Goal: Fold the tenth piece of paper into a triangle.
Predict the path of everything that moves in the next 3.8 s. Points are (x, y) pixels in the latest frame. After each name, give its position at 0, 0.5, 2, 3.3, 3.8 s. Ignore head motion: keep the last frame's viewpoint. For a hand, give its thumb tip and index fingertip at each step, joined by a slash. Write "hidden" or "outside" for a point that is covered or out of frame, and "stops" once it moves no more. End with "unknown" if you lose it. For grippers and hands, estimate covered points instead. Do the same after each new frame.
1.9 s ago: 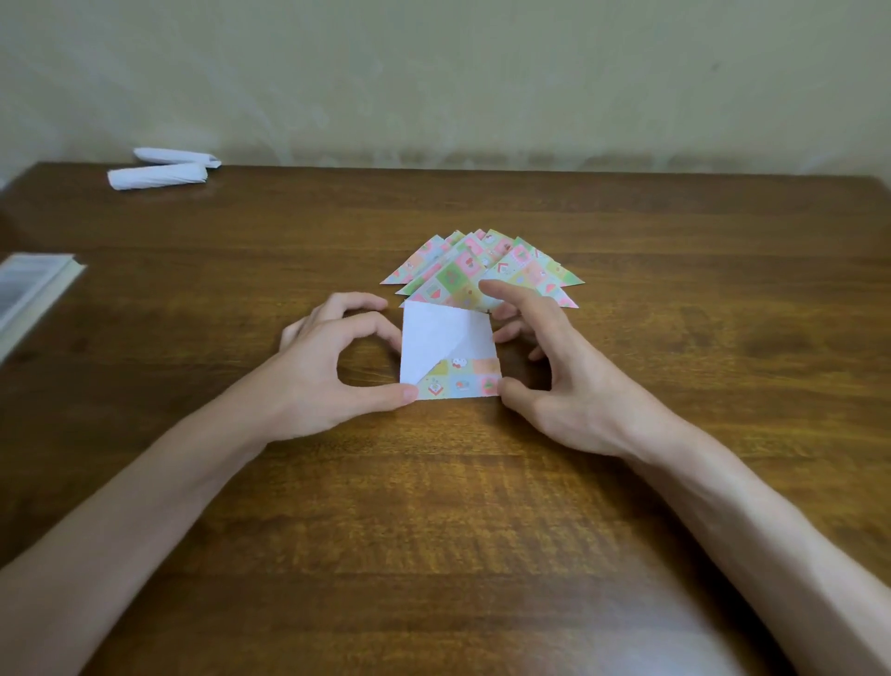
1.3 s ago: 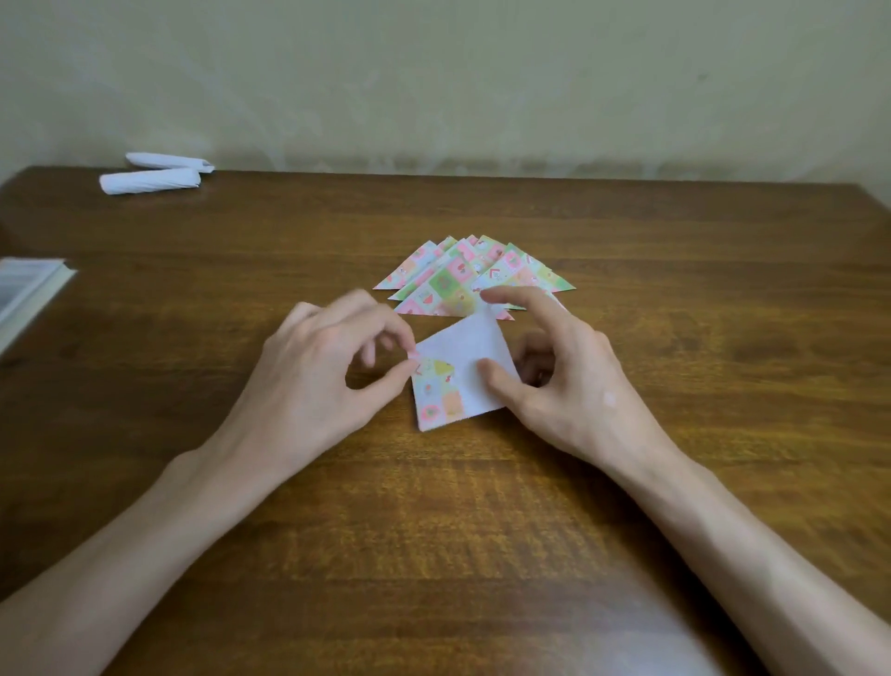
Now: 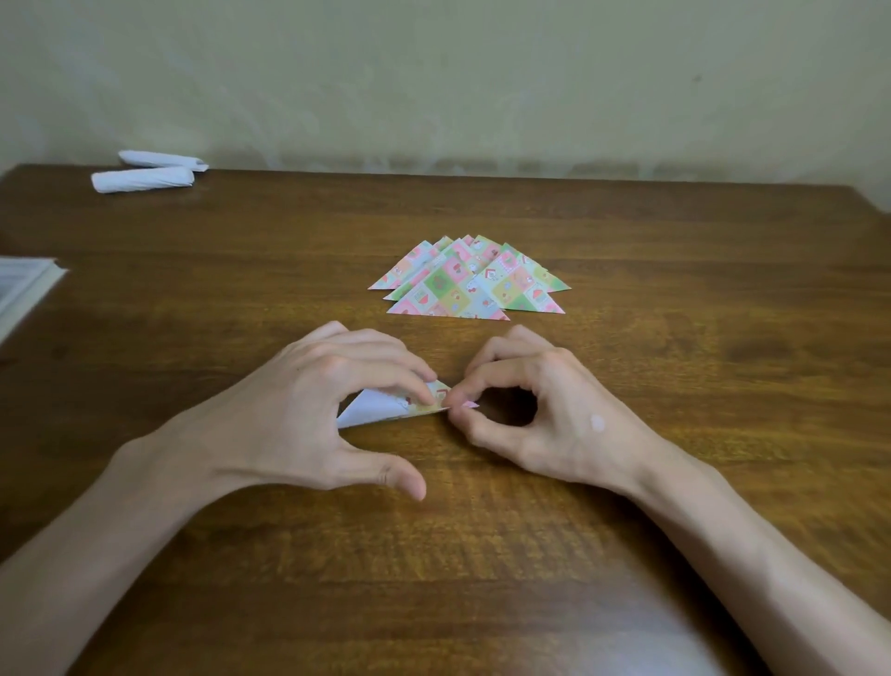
pastel patchwork origami paper: (404, 401) (400, 387) (433, 379) stops
left hand: (430, 478)/(439, 403) (423, 399)/(436, 331) (419, 388)/(434, 356) (401, 421)/(439, 356) (404, 418)/(436, 360)
right hand: (455, 415)/(448, 411) (438, 393)/(452, 389) (461, 360)/(490, 385) (404, 409)/(475, 373) (403, 407)/(454, 333)

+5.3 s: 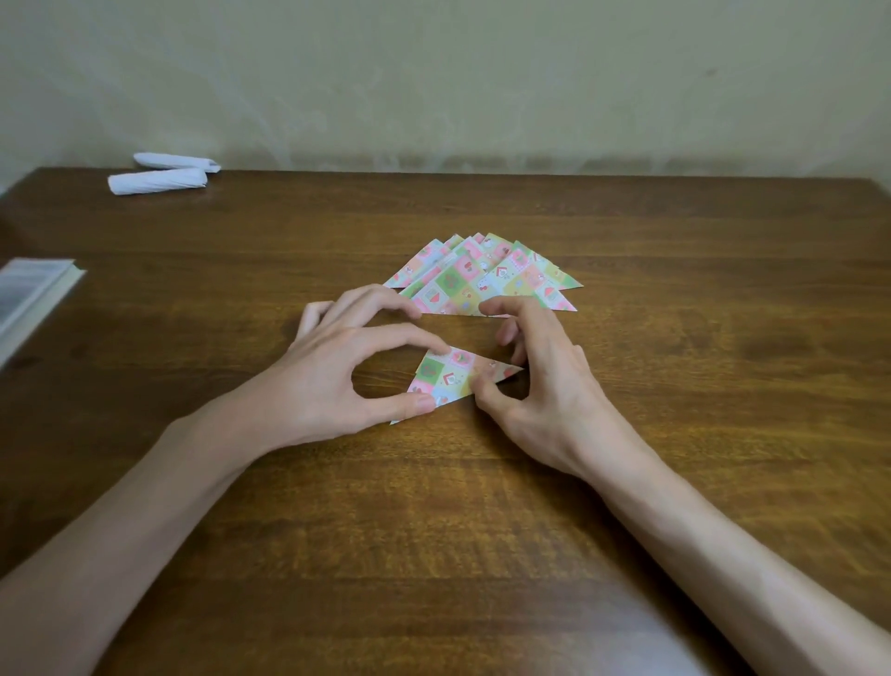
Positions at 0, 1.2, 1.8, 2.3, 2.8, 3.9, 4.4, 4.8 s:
pastel patchwork origami paper: (450, 376) (450, 373) (452, 375) (427, 373) (413, 374) (474, 325) (465, 332) (458, 313)
left hand: (432, 403)/(450, 356) (430, 401)/(474, 382) (421, 430)/(459, 408) (404, 361)/(416, 349) (419, 381)/(401, 334) (433, 353)/(433, 370) (415, 350)/(420, 362) (406, 337)/(415, 342)
right hand: (479, 375)/(481, 312) (525, 370)/(512, 314) (523, 373)/(500, 327) (478, 372)/(480, 345) (461, 373)/(478, 373) (485, 352)/(502, 322) (508, 343)/(513, 315) (513, 337)/(524, 334)

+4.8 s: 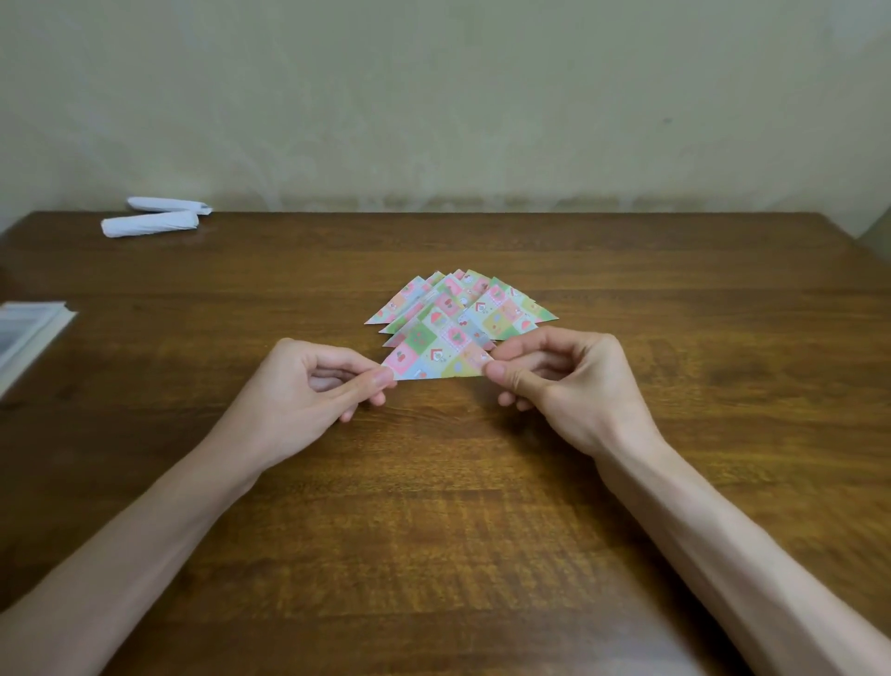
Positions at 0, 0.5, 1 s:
pastel patchwork origami paper: (437, 348) (486, 330) (490, 332)
left hand: (388, 373)/(397, 377) (396, 354)/(406, 338) (392, 353)/(410, 340)
right hand: (490, 371)/(501, 367) (530, 342)/(539, 348) (520, 341)/(530, 338)

